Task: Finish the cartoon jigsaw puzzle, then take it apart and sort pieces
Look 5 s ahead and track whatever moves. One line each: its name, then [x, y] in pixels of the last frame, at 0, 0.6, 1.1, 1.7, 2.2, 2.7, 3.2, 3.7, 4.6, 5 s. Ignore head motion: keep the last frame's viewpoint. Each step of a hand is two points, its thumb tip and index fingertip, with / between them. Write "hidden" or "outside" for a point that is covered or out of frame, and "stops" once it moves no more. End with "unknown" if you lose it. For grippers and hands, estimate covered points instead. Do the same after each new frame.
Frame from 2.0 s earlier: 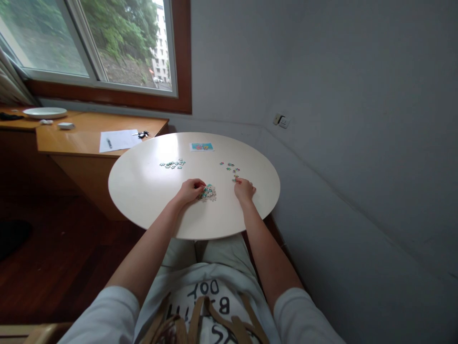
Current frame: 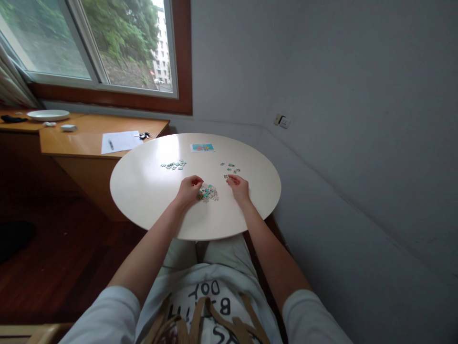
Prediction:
small teal-green puzzle piece: [226, 177] [227, 176] [224, 177] [218, 183] stops
left hand: [201, 183]/[203, 184] [202, 183]/[203, 184] [202, 183]/[203, 184] [205, 185]/[205, 185] [210, 189]/[212, 190] [210, 189]/[211, 189] stops
right hand: [227, 178]/[227, 176] [226, 178]/[227, 175] [224, 179]/[225, 176] [221, 182]/[218, 180] [217, 188]/[214, 185] stops

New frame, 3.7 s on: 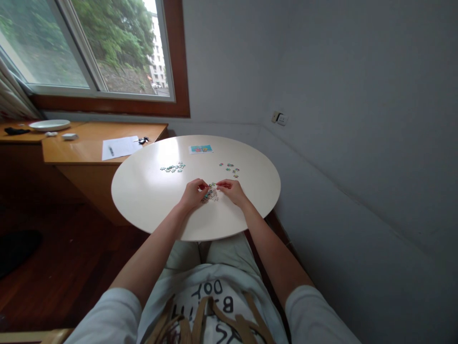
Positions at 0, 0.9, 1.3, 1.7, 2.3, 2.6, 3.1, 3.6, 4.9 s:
small teal-green puzzle piece: [215, 184] [215, 184] [215, 184] [215, 183] [215, 183] [215, 183] [216, 183] [215, 185] [233, 181]
right hand: [216, 187]/[216, 185] [217, 187]/[215, 184] [217, 188]/[215, 184] [217, 188]/[215, 184] [217, 188]/[215, 184] [217, 188]/[214, 184] [217, 187]/[216, 184] [216, 188]/[216, 186] [237, 180]/[236, 181]

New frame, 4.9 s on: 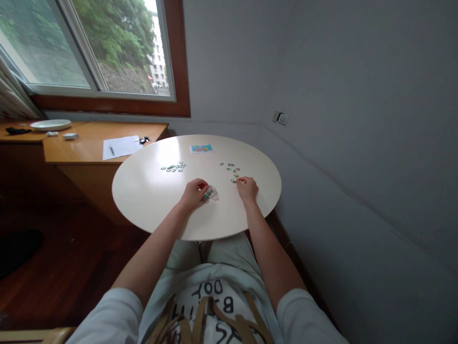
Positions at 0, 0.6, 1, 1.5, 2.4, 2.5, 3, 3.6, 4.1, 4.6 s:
left hand: [208, 186]/[208, 188] [208, 186]/[207, 188] [206, 185]/[205, 187] [203, 184]/[204, 186] [209, 192]/[210, 191] [209, 191]/[210, 191] [209, 184]/[206, 184] [207, 182]/[208, 181] [208, 180]/[202, 182] [209, 180]/[207, 179]
right hand: [238, 180]/[236, 181] [246, 181]/[244, 181] [244, 182]/[242, 179] [213, 195]/[211, 190] stops

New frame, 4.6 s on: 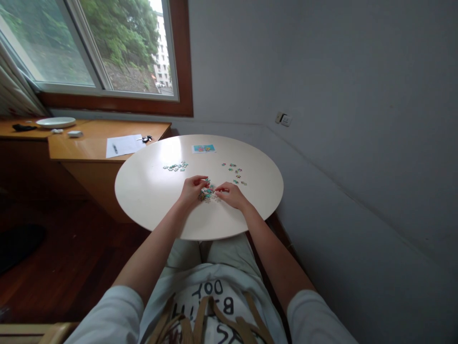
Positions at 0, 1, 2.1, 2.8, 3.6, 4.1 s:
small light blue puzzle piece: [208, 182] [213, 187] [216, 187] [216, 187] [248, 179] [248, 178]
right hand: [216, 193]/[214, 192] [216, 190]/[214, 191] [218, 188]/[216, 189] [218, 188]/[217, 191] [250, 179]/[249, 180] [248, 180]/[248, 182]

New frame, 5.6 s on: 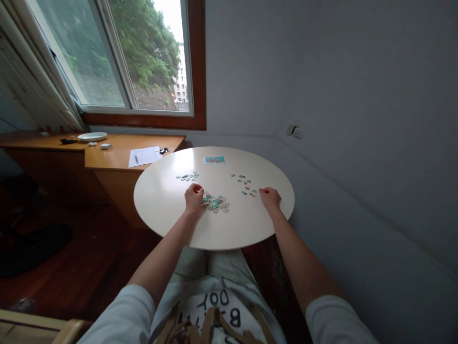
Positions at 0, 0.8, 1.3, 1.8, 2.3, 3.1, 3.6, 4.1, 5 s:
left hand: [202, 189]/[202, 189] [202, 190]/[202, 190] [202, 191]/[202, 191] [207, 196]/[208, 198] [211, 202]/[211, 204] [201, 194]/[204, 195] [199, 198]/[203, 198] [201, 199]/[204, 200] [203, 201]/[206, 202]
right hand: [260, 190]/[260, 195] [260, 191]/[260, 197] [261, 195]/[263, 201] [262, 200]/[263, 205] [260, 203]/[261, 208] [208, 207]/[205, 207] [201, 214]/[199, 213] [203, 213]/[200, 213] [208, 203]/[203, 205]

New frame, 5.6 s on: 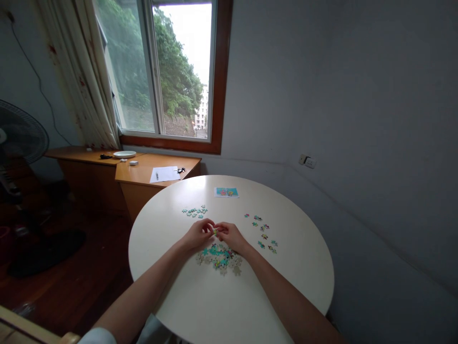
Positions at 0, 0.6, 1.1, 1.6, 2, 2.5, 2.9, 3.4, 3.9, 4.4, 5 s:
small yellow-green puzzle piece: [215, 230] [215, 231] [215, 229] [214, 229] [216, 229] [247, 218] [251, 222] stops
left hand: [211, 233]/[215, 229] [213, 230]/[214, 228] [212, 228]/[213, 227] [212, 228]/[214, 227] [214, 229]/[214, 227] [212, 226]/[213, 227] [211, 227]/[213, 228] [212, 228]/[213, 230] [220, 246]/[219, 242] [220, 252]/[221, 248] [220, 249]/[219, 248]
right hand: [214, 234]/[212, 229] [214, 231]/[214, 228] [214, 231]/[213, 227] [214, 230]/[214, 227] [215, 228]/[215, 227] [249, 220]/[246, 220] stops

